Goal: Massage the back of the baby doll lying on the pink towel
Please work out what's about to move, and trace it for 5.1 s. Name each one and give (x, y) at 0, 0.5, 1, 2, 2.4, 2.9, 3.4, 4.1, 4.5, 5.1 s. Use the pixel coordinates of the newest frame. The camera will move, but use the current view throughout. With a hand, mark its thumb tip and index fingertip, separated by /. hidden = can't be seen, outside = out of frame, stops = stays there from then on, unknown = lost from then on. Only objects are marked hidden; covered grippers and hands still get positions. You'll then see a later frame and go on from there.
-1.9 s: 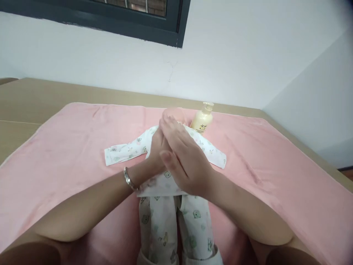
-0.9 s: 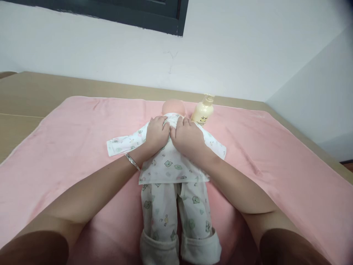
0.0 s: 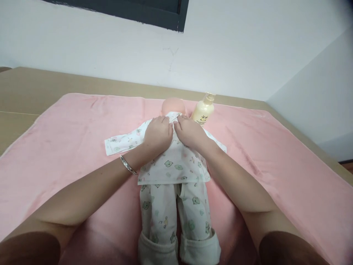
left hand: (170, 124)/(171, 126) (170, 126)/(170, 126) (167, 123)/(170, 125) (168, 123)/(168, 131) (168, 125)/(168, 129) (166, 126)/(169, 130) (168, 125)/(171, 120) stops
right hand: (176, 122)/(177, 123) (177, 124)/(177, 124) (175, 124)/(176, 115) (175, 126)/(177, 121) (175, 123)/(177, 115) (175, 124)/(176, 115) (174, 124)/(175, 118) stops

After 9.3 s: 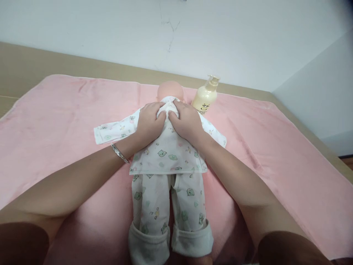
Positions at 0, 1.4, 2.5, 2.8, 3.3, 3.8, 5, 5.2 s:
left hand: (163, 112)/(167, 106) (163, 112)/(168, 107) (162, 112)/(169, 106) (163, 112)/(168, 106) (164, 110)/(163, 115) (163, 111)/(164, 117) (163, 111)/(164, 106) (163, 111)/(165, 107)

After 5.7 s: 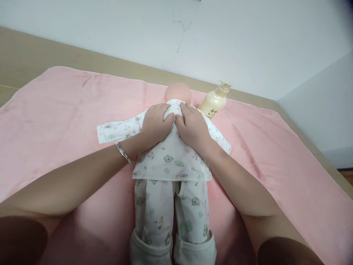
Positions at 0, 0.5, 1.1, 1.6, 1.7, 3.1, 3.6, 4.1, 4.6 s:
left hand: (171, 114)/(172, 109) (171, 114)/(172, 108) (171, 114)/(173, 108) (171, 114)/(174, 112) (171, 114)/(174, 112) (171, 113)/(173, 116) (171, 113)/(174, 116) unknown

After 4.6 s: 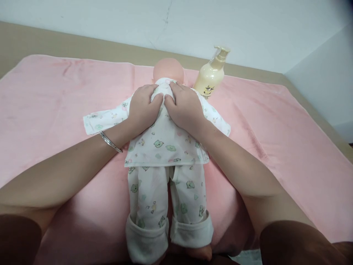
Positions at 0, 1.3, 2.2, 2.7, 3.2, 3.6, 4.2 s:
right hand: (167, 94)/(165, 85) (167, 94)/(165, 86) (165, 92)/(166, 87) (164, 93)/(165, 94) stops

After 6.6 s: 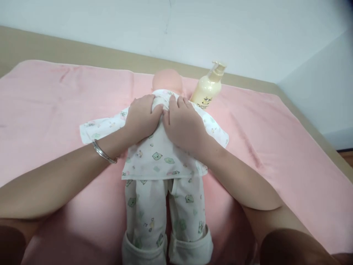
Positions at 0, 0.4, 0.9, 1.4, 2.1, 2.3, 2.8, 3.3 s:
left hand: (158, 106)/(159, 109) (158, 108)/(160, 112) (159, 110)/(161, 116) (158, 110)/(160, 117) (157, 108)/(157, 113) (157, 108)/(158, 113) (157, 108)/(156, 113) (158, 107)/(161, 111)

